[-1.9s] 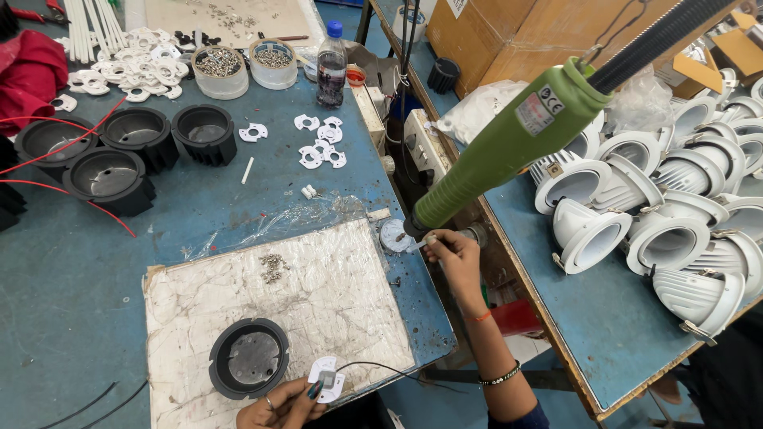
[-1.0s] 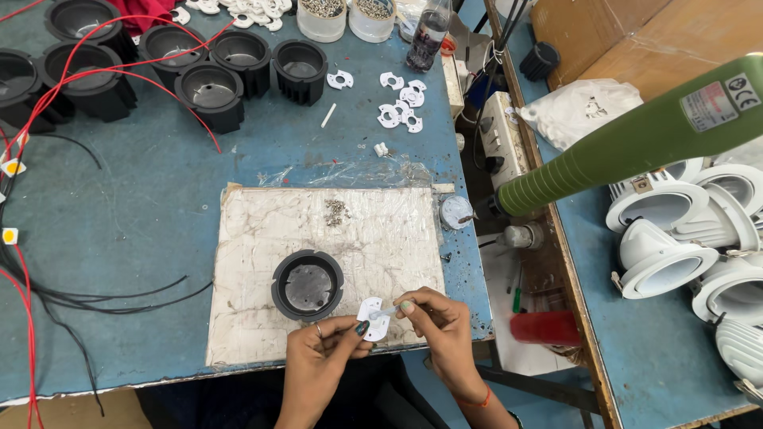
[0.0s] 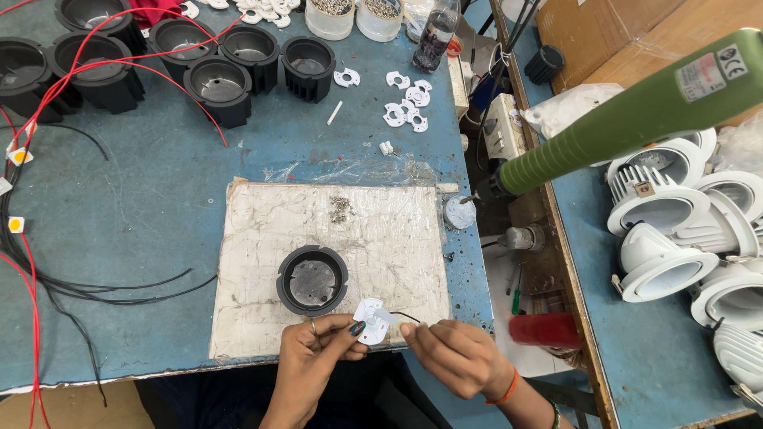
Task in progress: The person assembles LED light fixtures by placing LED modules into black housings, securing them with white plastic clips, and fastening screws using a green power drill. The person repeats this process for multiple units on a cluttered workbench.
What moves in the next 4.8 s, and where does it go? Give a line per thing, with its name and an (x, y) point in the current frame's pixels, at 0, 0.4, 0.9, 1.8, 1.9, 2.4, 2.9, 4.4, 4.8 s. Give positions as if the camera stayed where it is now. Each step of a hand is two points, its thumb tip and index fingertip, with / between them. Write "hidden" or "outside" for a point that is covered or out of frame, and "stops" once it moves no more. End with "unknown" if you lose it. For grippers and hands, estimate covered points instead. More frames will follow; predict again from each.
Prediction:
white LED module with clip and wires: (371, 321) (371, 319) (318, 343) (303, 343) (316, 338) (357, 331) (376, 337) (353, 307) (352, 304)
black round housing: (312, 281) (312, 281) (312, 281) (334, 287) (349, 295) (352, 287) stops
small paste applicator strip: (389, 319) (398, 324) (474, 220) hidden hidden hidden hidden hidden hidden
left hand: (353, 328)/(363, 322) (354, 328)/(363, 321) (296, 353)/(303, 337) (281, 357)/(289, 343) (295, 351)/(303, 339) (339, 341)/(347, 330) (343, 350)/(358, 329) (321, 308)/(305, 307) (319, 303)/(306, 297)
right hand: (414, 335)/(406, 326) (420, 335)/(418, 327) (493, 230)/(495, 222) (339, 323)/(326, 242) (350, 333)/(338, 250) (371, 333)/(362, 330) (398, 334)/(384, 332) (356, 378)/(366, 307) (351, 378)/(368, 308)

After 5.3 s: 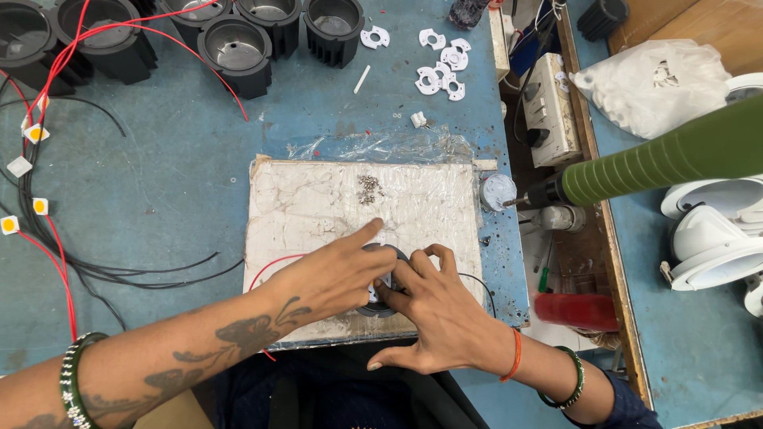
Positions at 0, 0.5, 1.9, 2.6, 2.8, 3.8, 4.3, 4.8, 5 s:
left hand: (341, 290)/(333, 284) (344, 288)/(340, 284) (327, 303)/(337, 296) (321, 308)/(341, 298) (321, 307)/(342, 296) (310, 306)/(328, 297) (341, 310)/(351, 304) (334, 302)/(347, 304) (337, 302)/(354, 302)
right hand: (372, 372)/(389, 291) (372, 369)/(386, 288) (369, 364)/(387, 291) (376, 349)/(384, 289) (375, 349)/(385, 292) (377, 340)/(378, 299) (407, 307)/(381, 292) (398, 312)/(381, 302) (400, 313)/(379, 303)

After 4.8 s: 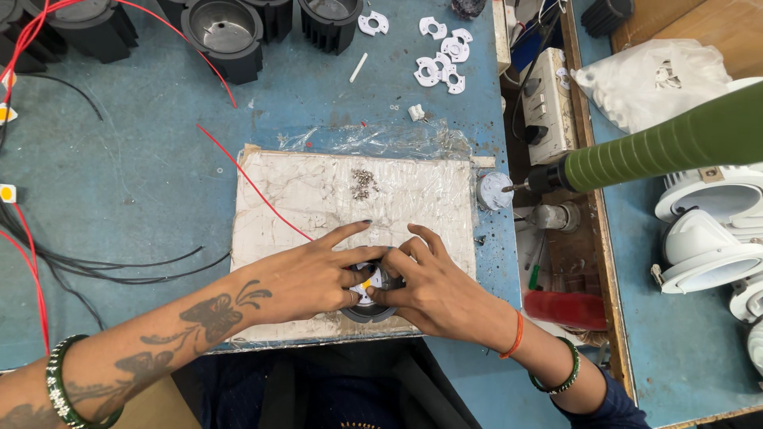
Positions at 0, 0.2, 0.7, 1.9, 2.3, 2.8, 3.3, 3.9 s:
white LED module with clip and wires: (367, 285) (367, 285) (368, 286) (370, 275) (372, 276) (355, 286) (346, 267) (349, 262)
left hand: (330, 300)/(343, 302) (333, 301)/(350, 300) (339, 302)/(352, 296) (337, 291)/(352, 291) (336, 288)/(351, 290) (350, 280)/(367, 285) (320, 277)/(338, 274) (324, 285)/(341, 274)
right hand: (396, 313)/(379, 302) (398, 314)/(377, 303) (399, 313)/(376, 302) (399, 308)/(378, 290) (401, 205)/(393, 195) (374, 209)/(375, 199) (452, 238)/(446, 227) (480, 192)/(487, 179)

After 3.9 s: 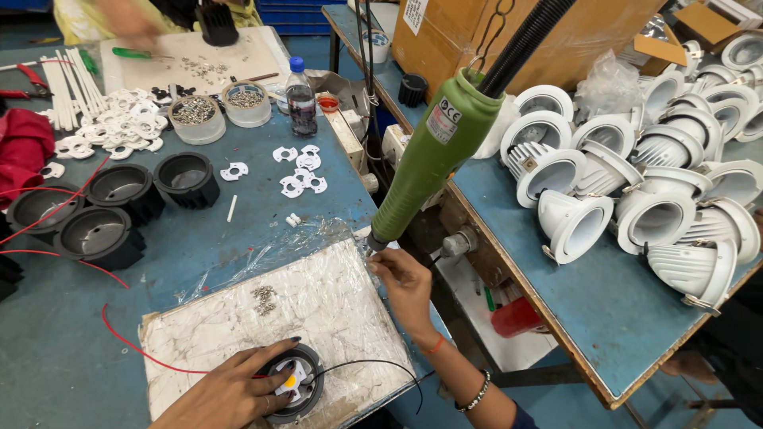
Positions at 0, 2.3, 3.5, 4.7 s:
green electric screwdriver: (434, 155) (377, 181) (418, 311) (397, 326)
left hand: (270, 415)/(286, 395) (281, 377)/(301, 370) (264, 411)/(294, 377) (273, 395)/(274, 391)
right hand: (374, 267)/(374, 254) (421, 237)/(360, 220) (452, 333)/(351, 343) (427, 348)/(334, 352)

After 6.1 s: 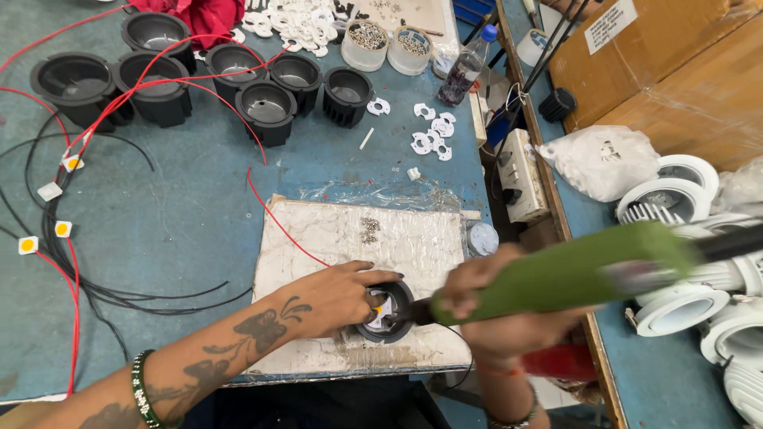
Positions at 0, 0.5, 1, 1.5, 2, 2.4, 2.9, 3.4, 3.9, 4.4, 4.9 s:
green electric screwdriver: (560, 276) (644, 289) (634, 198) (634, 198) (634, 198) (634, 198) (634, 198) (634, 198) (670, 157) (665, 195) (666, 211)
left hand: (343, 323)/(355, 317) (322, 315)/(358, 292) (391, 361)/(335, 284) (379, 345)/(367, 306) (378, 348)/(364, 303) (377, 348)/(365, 303) (376, 350)/(366, 309) (319, 340)/(325, 304) (351, 233)/(354, 220) (352, 235)/(359, 228) (310, 259)/(310, 253)
right hand: (600, 310)/(483, 290) (722, 335)/(593, 294) (418, 329)/(408, 306) (395, 320)/(376, 293) (391, 319)/(372, 294) (390, 318)/(370, 294) (389, 319)/(372, 296) (558, 239)/(593, 217) (673, 192)/(632, 148) (671, 238)/(619, 176) (701, 250)/(616, 196)

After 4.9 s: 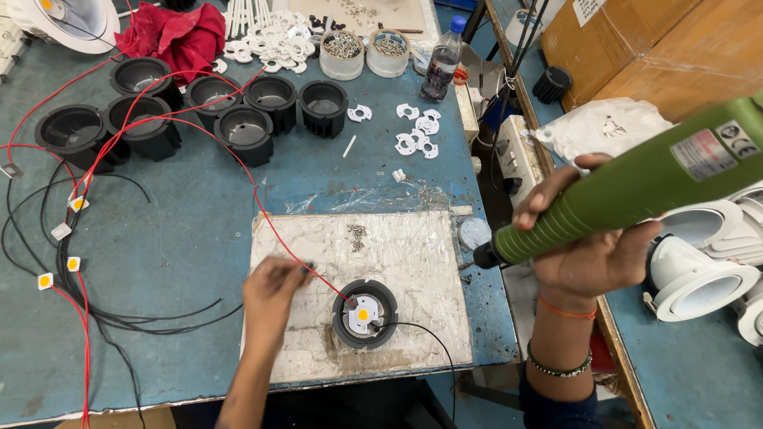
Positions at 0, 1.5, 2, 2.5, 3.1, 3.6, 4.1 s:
green electric screwdriver: (626, 188) (544, 282) (552, 275) (562, 263) (500, 239) (581, 222) (587, 221)
left hand: (303, 273)/(303, 267) (351, 339)/(362, 340) (358, 338)/(362, 344) (349, 336)/(368, 332) (359, 346)/(344, 319) (377, 316)/(374, 307) (322, 306)/(317, 299)
right hand: (667, 225)/(577, 178) (605, 334)/(476, 285) (605, 321)/(477, 280) (617, 302)/(494, 263) (541, 265)/(449, 242) (646, 254)/(524, 229) (652, 256)/(529, 230)

